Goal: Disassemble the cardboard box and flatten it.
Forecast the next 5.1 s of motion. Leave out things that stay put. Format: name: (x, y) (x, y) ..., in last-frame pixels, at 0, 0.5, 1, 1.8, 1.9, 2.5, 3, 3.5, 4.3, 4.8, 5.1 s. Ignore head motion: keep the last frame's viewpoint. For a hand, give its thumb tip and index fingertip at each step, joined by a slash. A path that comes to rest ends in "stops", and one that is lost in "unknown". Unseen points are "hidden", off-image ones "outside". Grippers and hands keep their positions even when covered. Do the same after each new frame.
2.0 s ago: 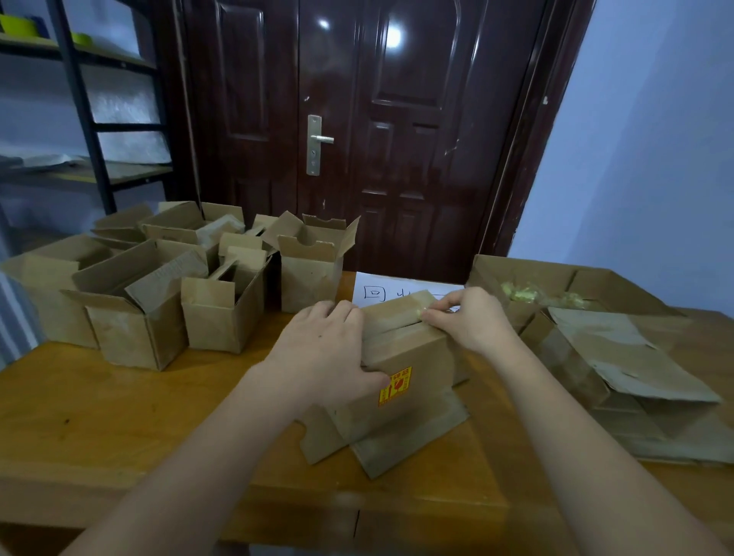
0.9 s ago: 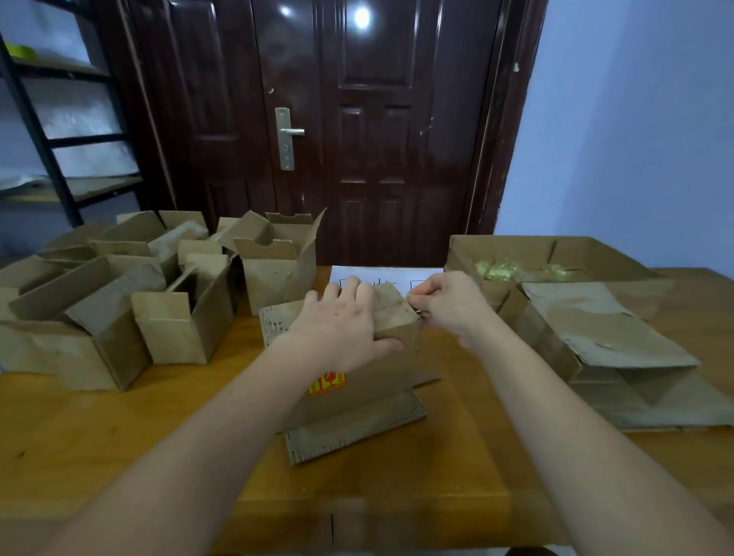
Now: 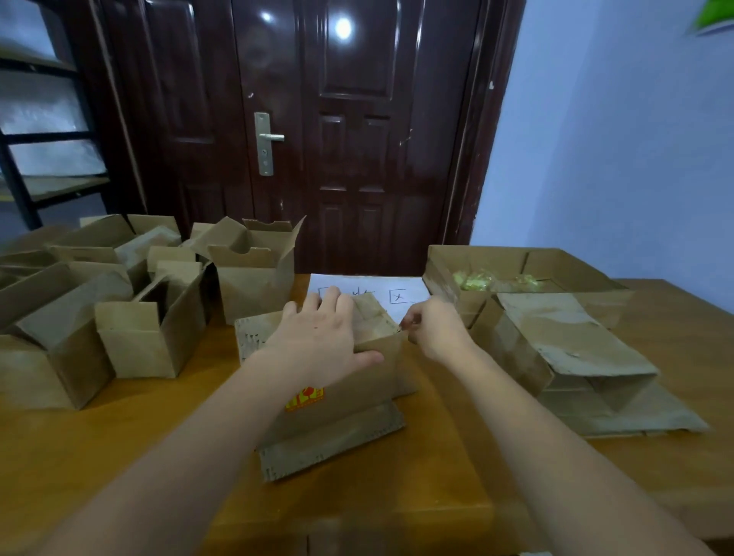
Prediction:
strip of clear tape: (403, 327) (473, 280) (457, 278) hidden hidden hidden hidden hidden hidden hidden hidden
left hand: (385, 350)/(344, 312) (389, 347)/(351, 309) (389, 349)/(352, 313) (320, 359)/(317, 304) (323, 351)/(319, 303) (306, 377)/(321, 346) (312, 362)/(307, 316) (323, 371)/(297, 291) (317, 377)/(311, 348) (260, 337)/(265, 311) (277, 332)/(272, 290)
right hand: (420, 330)/(407, 327) (498, 280)/(482, 280) (461, 281)/(451, 271) (335, 353)/(334, 300) (337, 350)/(335, 297) (343, 378)/(340, 337) (356, 379)/(351, 338) (338, 370)/(342, 316) (336, 383)/(346, 293) stops

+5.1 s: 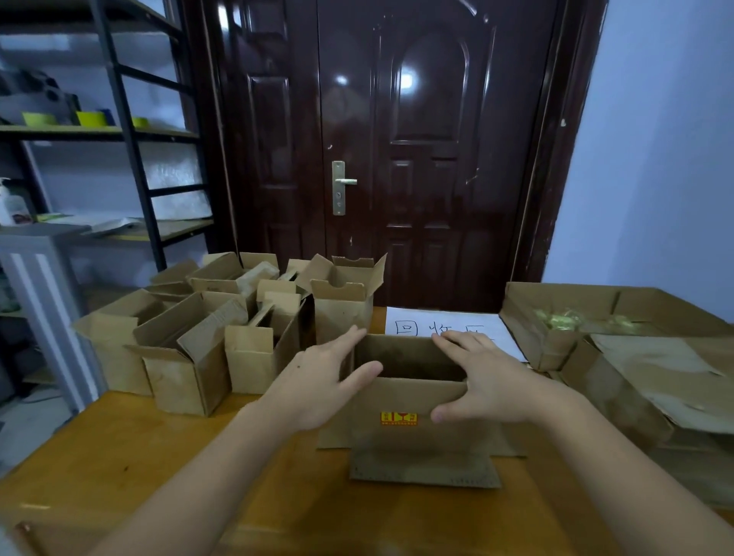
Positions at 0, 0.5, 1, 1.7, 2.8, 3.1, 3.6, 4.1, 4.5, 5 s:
cardboard box with yellow and red sticker: (417, 408) (422, 406) (426, 403) (420, 404) (452, 431) (444, 426) (457, 421) (445, 432) (427, 433) (441, 432)
left hand: (379, 362)/(368, 323) (410, 358)/(380, 322) (407, 357)/(381, 321) (406, 361)/(376, 317) (482, 394)/(466, 357) (435, 374)/(413, 341) (420, 359)/(395, 312) (413, 376)/(388, 335) (396, 382)/(371, 350) (412, 373)/(386, 343)
right hand: (431, 415)/(430, 330) (440, 413)/(457, 394) (485, 374)/(489, 341) (476, 370)/(493, 336) (479, 353)/(491, 324) (484, 353)/(490, 319) (502, 327)/(510, 298) (495, 378)/(492, 351) (453, 378)/(467, 356) (460, 372)/(469, 345)

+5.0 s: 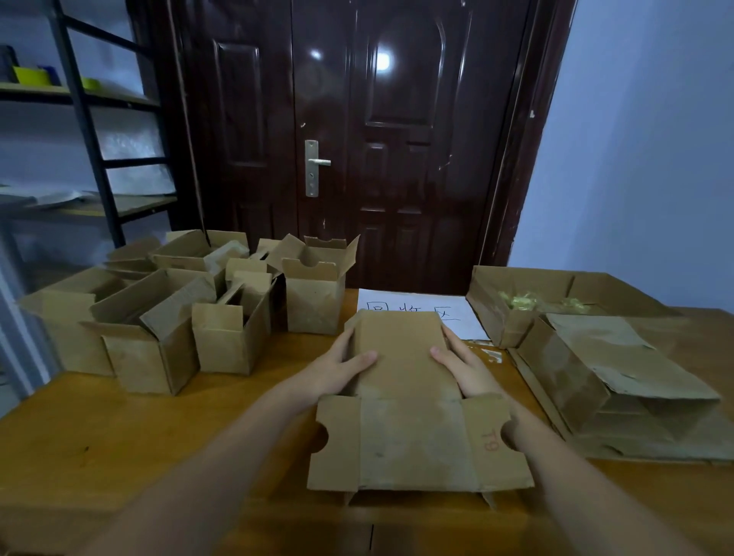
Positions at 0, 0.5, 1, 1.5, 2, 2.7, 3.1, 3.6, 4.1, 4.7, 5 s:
cardboard box with yellow and red sticker: (407, 404) (409, 420) (406, 428) (403, 429) (383, 419) (383, 414) (455, 371) (612, 362) (625, 398) stops
left hand: (381, 349)/(357, 321) (378, 381)/(354, 341) (381, 392)/(349, 363) (410, 431)/(368, 370) (360, 391)/(343, 361) (349, 398)/(313, 366) (404, 369)/(365, 327) (551, 353)/(511, 321) (602, 404)/(560, 369) (641, 423)/(599, 378) (639, 420)/(596, 376)
right hand: (427, 348)/(436, 323) (425, 385)/(440, 354) (426, 389)/(419, 368) (425, 392)/(420, 371) (415, 425)/(438, 402) (423, 411)/(446, 371) (488, 353)/(514, 309) (639, 354)/(666, 327) (665, 398)/(666, 386) (622, 390)/(621, 368) (621, 389)/(621, 367)

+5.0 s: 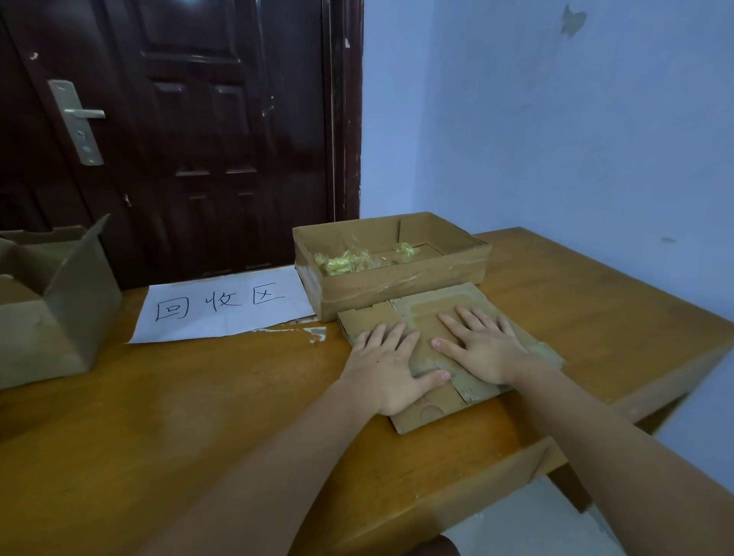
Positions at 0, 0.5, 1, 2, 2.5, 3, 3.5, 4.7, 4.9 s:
cardboard box with yellow and red sticker: (431, 353) (430, 353) (423, 341) stops
small cardboard box with clear-taped bottom: outside outside outside outside (70, 387) (194, 358) (203, 361) (214, 381) (214, 378)
left hand: (448, 369)/(417, 326) (439, 366)/(412, 324) (233, 346)/(221, 293) outside outside (110, 430)/(132, 371) (109, 419)/(134, 369) (116, 398)/(106, 348) (104, 399)/(91, 345)
right hand: (435, 338)/(440, 309) (434, 338)/(442, 310) (305, 314)/(290, 274) outside outside (127, 434)/(136, 369) (202, 382)/(181, 345) (166, 413)/(194, 328) (171, 410)/(183, 337)

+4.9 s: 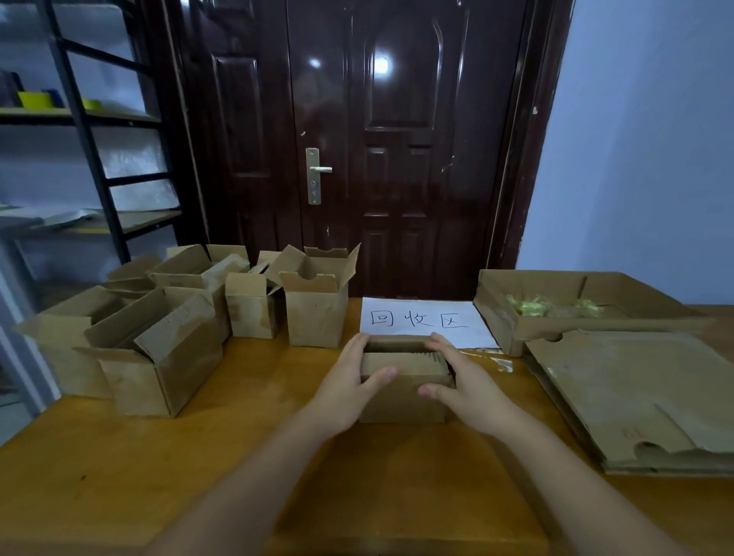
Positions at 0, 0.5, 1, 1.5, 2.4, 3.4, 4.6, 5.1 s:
small cardboard box with clear-taped bottom: (404, 381) (406, 371) (410, 374) (410, 378) (412, 366) (417, 361) (399, 410) (399, 403)
left hand: (399, 364)/(379, 328) (368, 333)/(370, 318) (400, 397)/(383, 326) (395, 389)/(382, 330) (395, 406)/(360, 347) (396, 387)/(355, 303) (384, 418)/(389, 382) (408, 427)/(392, 370)
right hand: (417, 388)/(424, 338) (435, 383)/(429, 349) (428, 389)/(434, 324) (423, 377)/(434, 329) (432, 401)/(459, 352) (423, 371)/(443, 315) (420, 375)/(415, 352) (414, 434)/(404, 380)

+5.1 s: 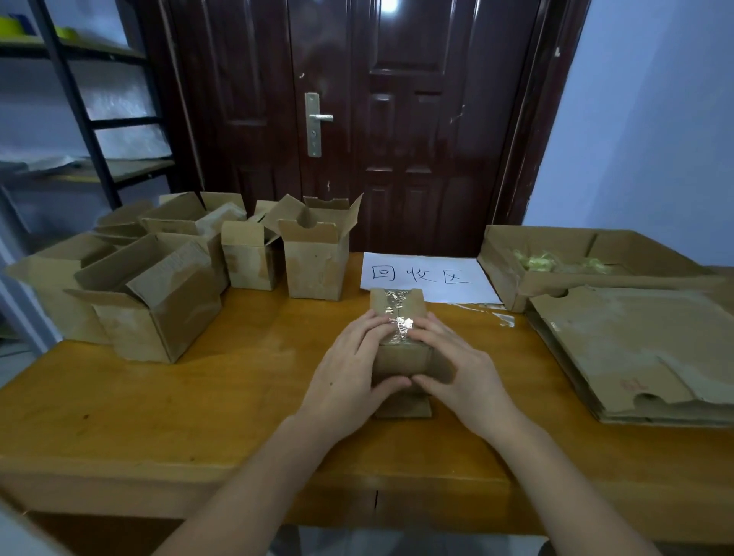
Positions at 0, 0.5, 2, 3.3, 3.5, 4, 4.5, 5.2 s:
left hand: (409, 375)/(394, 320) (418, 367)/(404, 331) (409, 380)/(403, 326) (400, 351)/(400, 321) (398, 373)/(399, 323) (398, 358)/(400, 325) (397, 347)/(400, 323) (397, 347)/(401, 322)
right hand: (414, 382)/(405, 330) (417, 382)/(415, 332) (419, 375)/(409, 364) (409, 366)/(405, 360) (410, 365)/(406, 361) (408, 368)/(403, 344) (414, 355)/(406, 344) (402, 367)/(401, 334)

